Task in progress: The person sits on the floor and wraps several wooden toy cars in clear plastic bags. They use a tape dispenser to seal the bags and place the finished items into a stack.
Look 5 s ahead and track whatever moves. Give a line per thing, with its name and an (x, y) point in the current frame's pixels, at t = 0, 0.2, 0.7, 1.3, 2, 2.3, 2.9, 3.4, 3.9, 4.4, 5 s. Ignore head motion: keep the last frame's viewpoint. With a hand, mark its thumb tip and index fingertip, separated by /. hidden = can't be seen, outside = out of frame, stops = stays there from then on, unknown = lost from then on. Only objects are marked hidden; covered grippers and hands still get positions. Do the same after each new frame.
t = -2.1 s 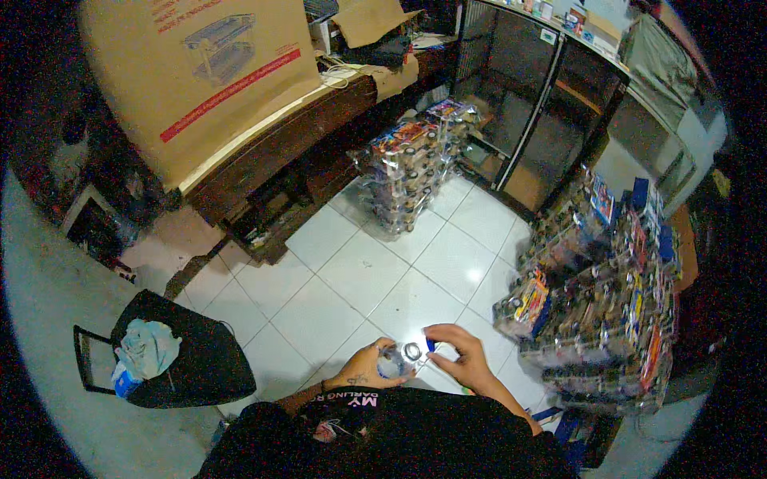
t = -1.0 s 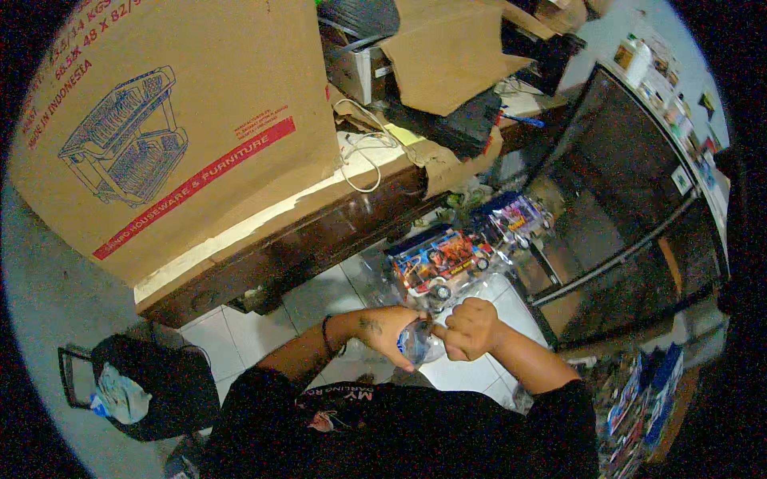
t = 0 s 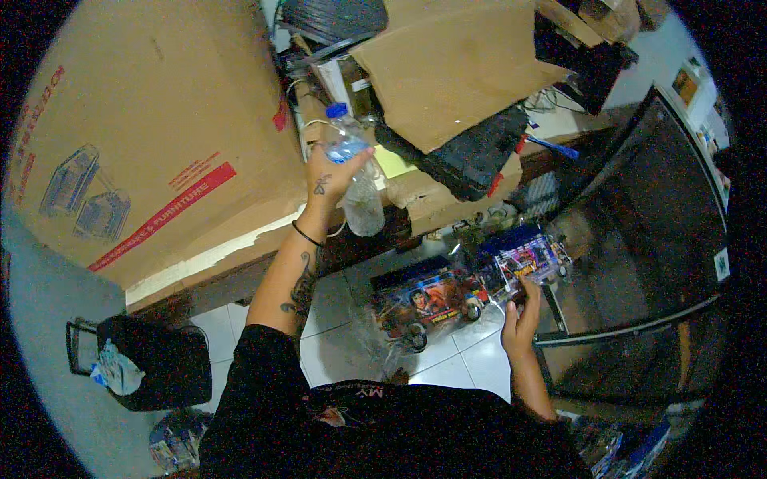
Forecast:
clear plastic water bottle: (354, 174) (343, 147) (324, 118) (342, 102) (341, 88) (341, 88) (341, 88) (341, 88) (341, 88) (341, 88) hidden
blue bottle cap: (337, 111) (338, 101) (316, 72) (324, 47) (329, 39) hidden hidden hidden hidden hidden hidden
red and blue wooden toy truck in clear bag: (428, 304) (428, 304) (428, 304) (428, 304) (428, 304) (428, 304) (428, 304) (428, 304) (427, 325) (420, 292) (402, 431)
left hand: (372, 155)/(345, 138) (368, 137)/(335, 119) (354, 134)/(323, 117) (349, 133)/(320, 112) (340, 443)/(344, 426) (365, 427)/(365, 413) (322, 388)/(319, 371) (374, 362)/(374, 352) (396, 362)/(390, 350) (416, 367)/(395, 348) (354, 407)/(368, 383)
right hand: (507, 301)/(521, 276) (527, 324)/(543, 303) (483, 416)/(499, 407) outside (381, 478)/(384, 477) (399, 460)/(403, 459) (447, 438)/(459, 431) (410, 338)/(394, 332) (410, 362)/(408, 358) (454, 331)/(460, 326) (402, 452)/(396, 456)

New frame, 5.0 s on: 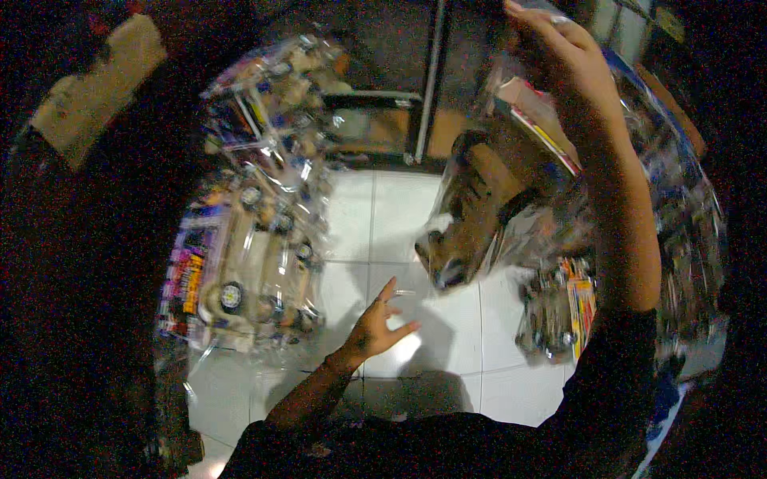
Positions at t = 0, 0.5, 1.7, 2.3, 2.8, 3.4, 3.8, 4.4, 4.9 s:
red and blue wooden toy truck in clear bag: (503, 186) (422, 401) (374, 454) (341, 395) (335, 414) (341, 414) (350, 420) (369, 456) (362, 454)
left hand: (416, 328)/(389, 279) (286, 407)/(285, 398) (346, 431)/(343, 415) (255, 390)/(263, 378) (252, 390)/(264, 382) (258, 391)/(279, 385) (264, 408)/(279, 397) (318, 459)/(328, 440) (318, 460)/(322, 440)
right hand: (516, 5)/(539, 45) (615, 393)/(619, 381) (288, 454)/(302, 445) (383, 438)/(386, 422) (427, 416)/(403, 415) (429, 418)/(409, 419) (404, 424)/(408, 411) (417, 461)/(439, 440) (394, 451)/(373, 451)

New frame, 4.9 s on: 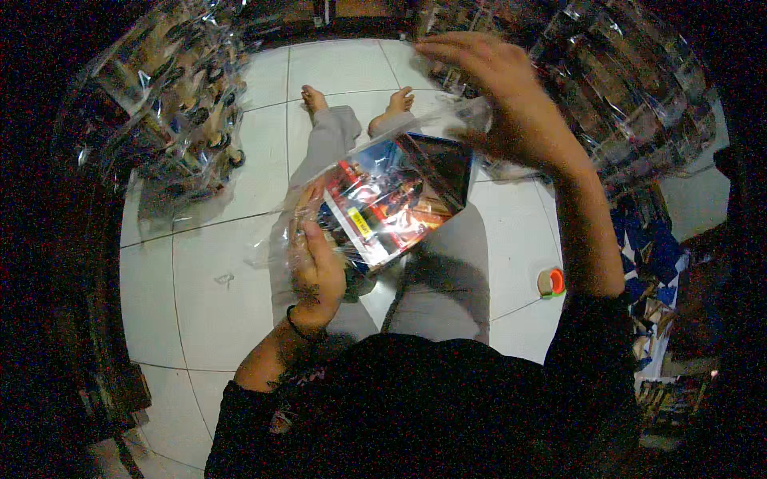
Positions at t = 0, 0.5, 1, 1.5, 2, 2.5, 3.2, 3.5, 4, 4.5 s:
red and blue wooden toy truck in clear bag: (386, 201) (372, 207) (388, 187) (399, 182) (402, 189) (387, 188) (368, 208) (349, 172) (375, 199) (362, 200)
green and orange tape dispenser: (551, 283) (551, 283) (551, 283) (551, 283) (543, 266) (577, 136) (386, 125) (575, 200) (373, 112) (408, 153)
left hand: (310, 229)/(314, 195) (444, 257)/(420, 196) (429, 236)/(380, 168) (411, 233)/(400, 183) (380, 242)/(376, 210) (415, 245)/(407, 223) (408, 248)/(403, 231) (388, 202)/(380, 191) (417, 243)/(407, 231) (413, 244)/(409, 229)
right hand: (451, 111)/(428, 62) (427, 152)/(399, 139) (436, 201)/(419, 183) (425, 206)/(406, 179) (543, 268)/(551, 286) (586, 167)/(594, 136) (401, 93)/(398, 77) (595, 175)/(587, 117) (379, 79)/(375, 69) (420, 119)/(413, 65)

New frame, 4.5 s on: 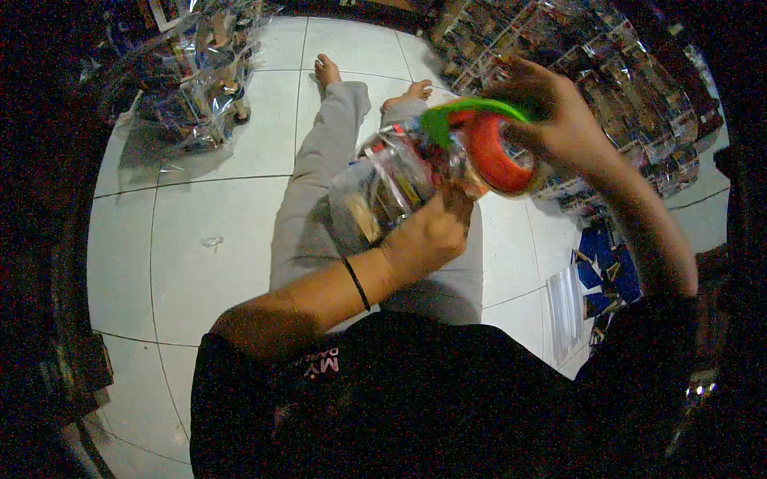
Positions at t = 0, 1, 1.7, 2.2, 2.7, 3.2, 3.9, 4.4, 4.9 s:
red and blue wooden toy truck in clear bag: (405, 180) (401, 172) (390, 176) (430, 182) (406, 190) (396, 193) (398, 195) (395, 196) (391, 188)
green and orange tape dispenser: (489, 144) (512, 246) (511, 251) (511, 251) hidden hidden (494, 254) (449, 128) (422, 125)
left hand: (449, 231)/(447, 216) (404, 262)/(426, 238) (469, 84)/(431, 58) (271, 145)/(252, 169) (329, 177)/(317, 150) (411, 179)/(401, 174) (404, 178)/(386, 182) (399, 186)/(392, 186) (403, 185)/(398, 184)
right hand: (495, 118)/(494, 70) (517, 260)/(528, 244) (395, 275)/(409, 221) (518, 160)/(517, 151) (426, 181)/(421, 169) (415, 178)/(413, 171) (483, 261)/(484, 269) (467, 123)/(468, 98) (425, 119)/(417, 112)

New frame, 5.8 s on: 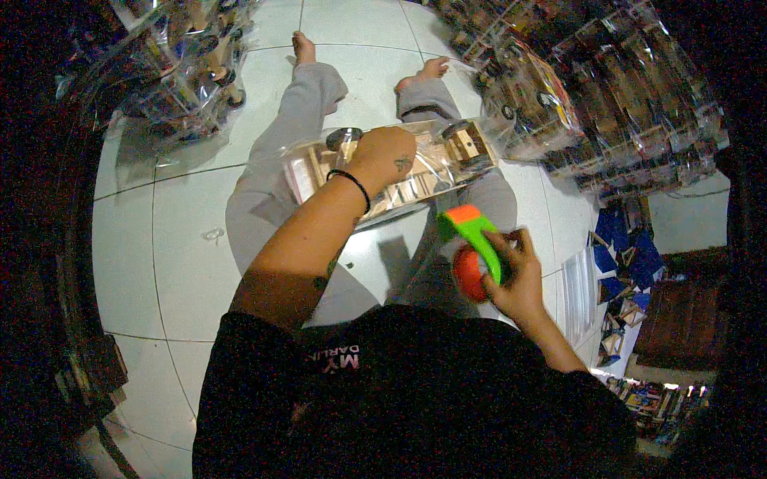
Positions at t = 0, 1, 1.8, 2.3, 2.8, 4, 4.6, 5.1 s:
red and blue wooden toy truck in clear bag: (393, 174) (392, 177) (429, 224) (454, 242) (452, 225) (440, 207) (439, 218) (436, 203)
green and orange tape dispenser: (476, 254) (506, 215) (506, 215) (506, 215) (506, 215) (509, 156) (489, 191) (514, 201)
left hand: (405, 155)/(396, 154) (425, 135)/(400, 145) (385, 194)/(384, 185) (430, 324)/(433, 261) (438, 300)/(460, 239) (441, 294)/(453, 217) (430, 309)/(436, 234) (429, 296)/(444, 226)
right hand: (483, 269)/(485, 226) (500, 219)/(530, 209) (459, 171)/(454, 151) (479, 106)/(464, 64) (450, 237)/(439, 207) (545, 178)/(540, 121) (533, 202)/(494, 182) (524, 224)/(508, 211)

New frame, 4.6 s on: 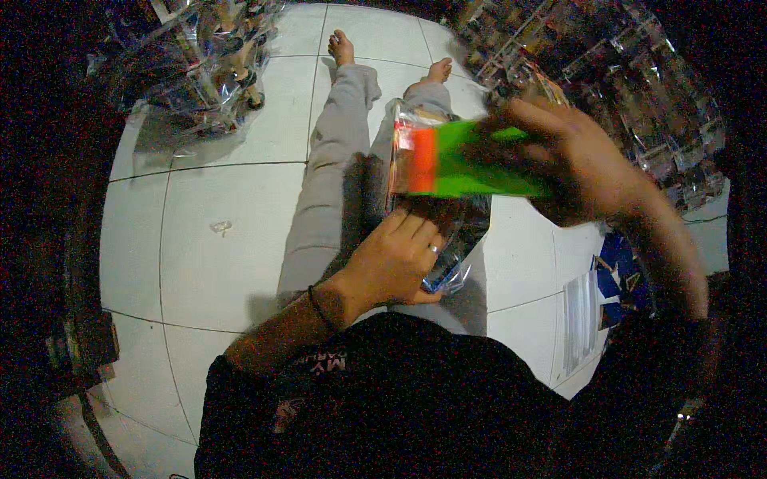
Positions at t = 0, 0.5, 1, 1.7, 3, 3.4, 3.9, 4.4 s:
red and blue wooden toy truck in clear bag: (437, 210) (433, 192) (430, 194) (426, 167) (448, 184) (450, 184) (454, 212) (451, 194)
green and orange tape dispenser: (473, 159) (518, 203) (491, 229) (491, 229) (491, 229) (513, 213) (407, 166) (518, 167)
left hand: (425, 304)/(434, 226) (424, 290)/(440, 213) (472, 189)/(459, 161) (411, 155)/(375, 104) (438, 227)/(461, 168) (444, 232)/(458, 184) (441, 239)/(455, 200) (436, 251)/(455, 211)
right hand: (525, 179)/(480, 154) (529, 228)/(512, 213) (500, 225)/(509, 209) (490, 120)/(450, 114) (511, 201)/(523, 175) (524, 213)/(529, 208) (436, 169)/(409, 129) (561, 191)/(533, 164)

